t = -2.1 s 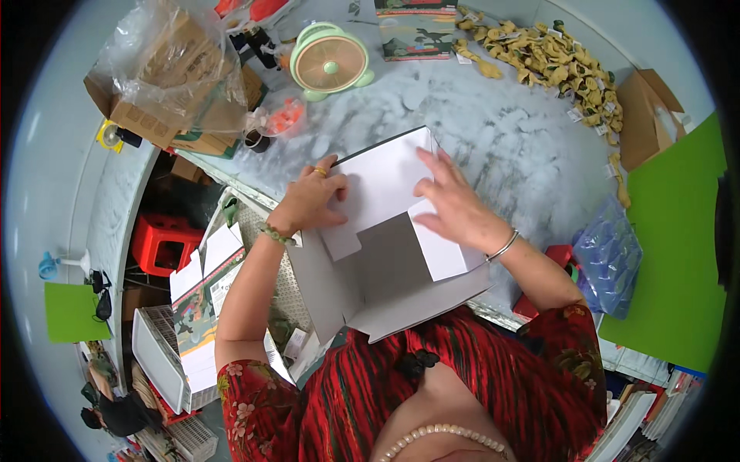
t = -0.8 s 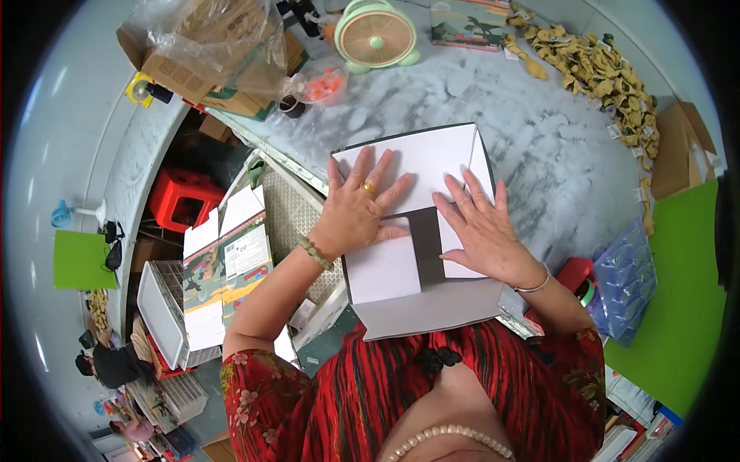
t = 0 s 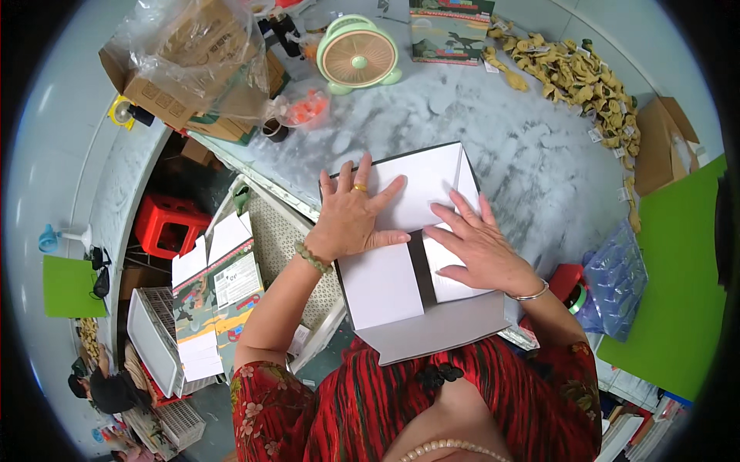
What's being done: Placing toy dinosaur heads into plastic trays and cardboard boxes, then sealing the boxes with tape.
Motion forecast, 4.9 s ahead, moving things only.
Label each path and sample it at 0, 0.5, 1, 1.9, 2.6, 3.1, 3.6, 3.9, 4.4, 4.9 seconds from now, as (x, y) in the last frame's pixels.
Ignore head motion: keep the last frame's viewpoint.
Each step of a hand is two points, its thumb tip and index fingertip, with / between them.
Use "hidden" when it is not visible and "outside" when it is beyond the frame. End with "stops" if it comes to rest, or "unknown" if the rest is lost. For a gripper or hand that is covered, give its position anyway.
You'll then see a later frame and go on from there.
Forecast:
dinosaur-print cardboard box with white interior: (410, 248) (415, 248) (406, 237) (405, 238) (399, 233) (408, 239) (347, 181) (354, 188) (379, 176) (375, 177)
left hand: (404, 237)/(401, 177) (404, 244)/(405, 178) (377, 198)/(388, 170) (361, 206)/(351, 168) (288, 196)/(325, 184) (366, 355)/(291, 291) (320, 260)/(306, 240) (288, 201)/(284, 201) (302, 200)/(297, 198) (291, 197)/(288, 198)
right hand: (448, 269)/(432, 228) (479, 339)/(438, 280) (431, 261)/(428, 216) (461, 263)/(463, 225) (485, 184)/(443, 198) (526, 220)/(489, 184) (424, 217)/(416, 181) (418, 144)/(413, 140) (373, 193)/(373, 192) (355, 194)/(361, 187)

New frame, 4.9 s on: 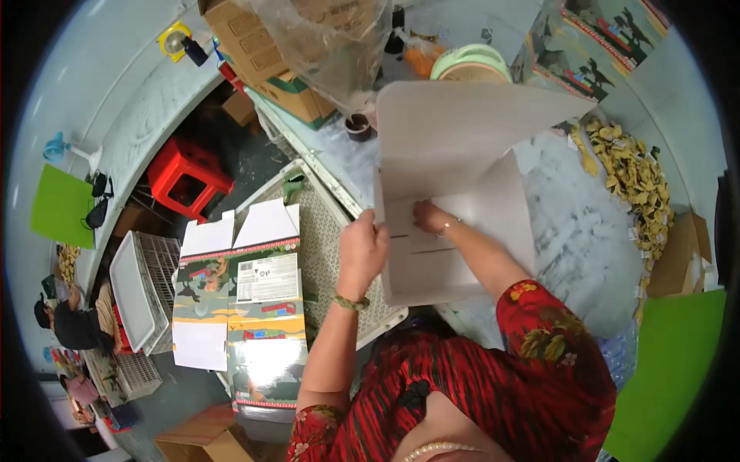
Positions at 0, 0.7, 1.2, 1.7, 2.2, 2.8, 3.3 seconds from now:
dinosaur-print cardboard box with white interior: (453, 219) (420, 210) (408, 211) (417, 209) stops
left hand: (383, 223)/(377, 222) (343, 199)/(340, 211) (333, 211)/(346, 211) (286, 207)/(274, 189) (590, 321)/(589, 315) (605, 342)/(605, 340) (601, 347)/(599, 343)
right hand: (412, 221)/(417, 214) (488, 191)/(483, 182) (476, 201)/(465, 202) (604, 292)/(604, 287) (603, 332)/(605, 331) (610, 338)/(609, 340) (611, 341)/(608, 342)

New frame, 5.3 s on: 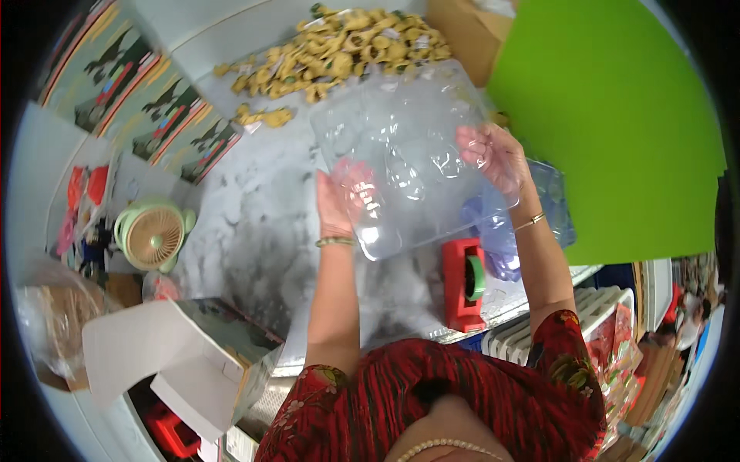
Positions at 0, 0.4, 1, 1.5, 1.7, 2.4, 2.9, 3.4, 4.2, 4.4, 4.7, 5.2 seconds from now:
clear plastic tray: (410, 159) (323, 199) (327, 229) (337, 240) stops
yellow toy dinosaur with tag: (264, 117) (264, 117) (264, 117) (264, 117) (260, 122) (278, 198) (288, 202) (289, 220) (294, 233) (295, 236) (292, 236) (282, 236)
left hand: (329, 172)/(354, 162) (282, 237)/(280, 222) (298, 236)/(276, 225) (304, 243)/(292, 236) (306, 244)/(294, 235) (299, 219)/(284, 201) (295, 224)/(272, 208) (328, 247)/(290, 247) (334, 248)/(290, 247) (336, 250)/(292, 248) (337, 251)/(292, 249) (341, 254)/(296, 251)
right hand: (496, 123)/(487, 131) (395, 119)/(390, 123) (368, 219)/(371, 201) (267, 125)/(262, 108) (277, 135)/(273, 121) (296, 164)/(280, 167) (272, 226)/(263, 211) (277, 217)/(269, 212) (287, 231)/(281, 229) (290, 229)/(279, 219) (293, 230)/(282, 221) (294, 234)/(282, 226)

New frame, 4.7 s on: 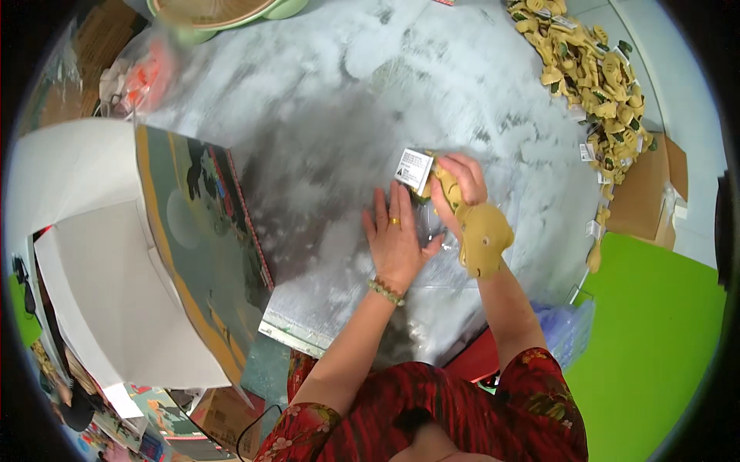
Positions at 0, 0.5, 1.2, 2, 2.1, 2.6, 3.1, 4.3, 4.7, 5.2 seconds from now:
yellow toy dinosaur with tag: (462, 214) (460, 207) (463, 208) (446, 165) stops
yellow toy dinosaur with tag: hidden hidden hidden (570, 92) (564, 91) (532, 123) (598, 199) (540, 252) (543, 229) (489, 170)
left hand: (435, 239)/(400, 187) (435, 245)/(400, 192) (433, 244)/(397, 191) (389, 200)/(366, 161) (379, 202)/(359, 165) (391, 202)/(366, 162) (467, 266)/(464, 234) (498, 260)/(504, 247) (459, 261)/(460, 224) (426, 258)/(415, 202)
right hand: (436, 179)/(444, 160) (430, 183)/(439, 166) (430, 182)/(437, 164) (557, 101)/(564, 90) (556, 92)/(561, 78) (529, 121)/(529, 105) (606, 192)/(600, 183) (517, 234)/(516, 214) (518, 201)/(525, 186) (455, 136)/(480, 122)

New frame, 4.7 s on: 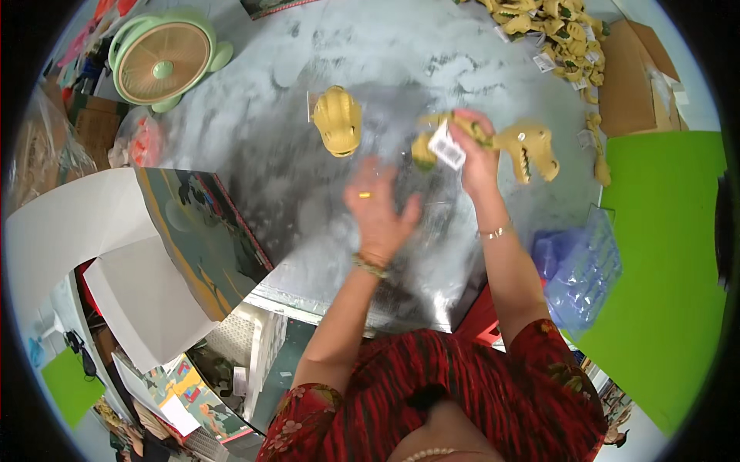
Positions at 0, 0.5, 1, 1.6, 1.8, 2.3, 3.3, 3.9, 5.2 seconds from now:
yellow toy dinosaur with tag: (488, 142) (403, 111) (400, 105) (402, 130) (405, 138) (398, 128) (406, 124) (405, 134) (413, 137)
left hand: (418, 202)/(396, 167) (398, 213)/(367, 166) (399, 215)/(368, 167) (400, 221)/(371, 174) (398, 230)/(374, 181) (393, 236)/(374, 188) (401, 234)/(376, 185) (402, 235)/(379, 185) (301, 99)/(307, 96)
right hand: (446, 126)/(452, 110) (362, 97)/(372, 76) (363, 108)/(357, 102) (366, 112)/(373, 94) (369, 118)/(376, 99) (368, 111)/(371, 92) (370, 115)/(373, 93) (373, 117)/(380, 92) (383, 126)/(388, 101)

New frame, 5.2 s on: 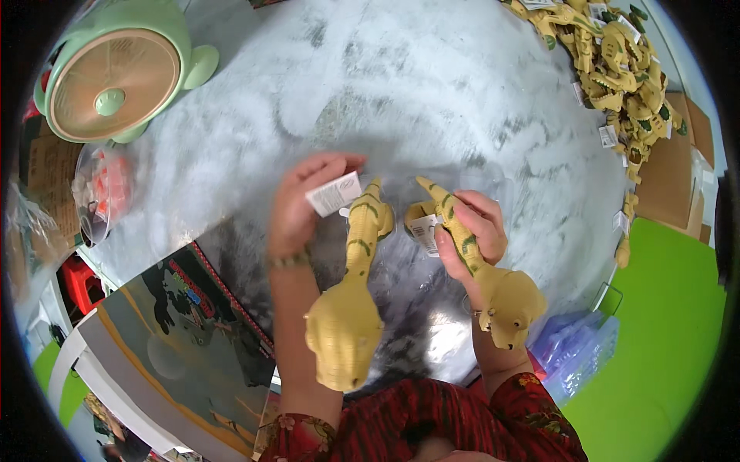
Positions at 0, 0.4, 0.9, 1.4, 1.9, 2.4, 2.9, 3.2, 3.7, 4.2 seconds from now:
yellow toy dinosaur with tag: (480, 268) (482, 265) (470, 272) (483, 270) (486, 274) (487, 272) (503, 233) (490, 270) (478, 283) (465, 284)
left hand: (323, 157)/(331, 148) (302, 194)/(294, 180) (401, 283)/(368, 258) (379, 279)/(370, 253) (390, 277)/(370, 250) (399, 277)/(372, 250) unknown
right hand: (439, 229)/(459, 206) (440, 222)/(461, 200) (440, 219)/(456, 206) (450, 221)/(470, 207) (452, 225)/(469, 213) (457, 217)/(474, 206) (458, 208)/(462, 191) (451, 220)/(464, 208) (447, 234)/(468, 224) (439, 239)/(460, 233)

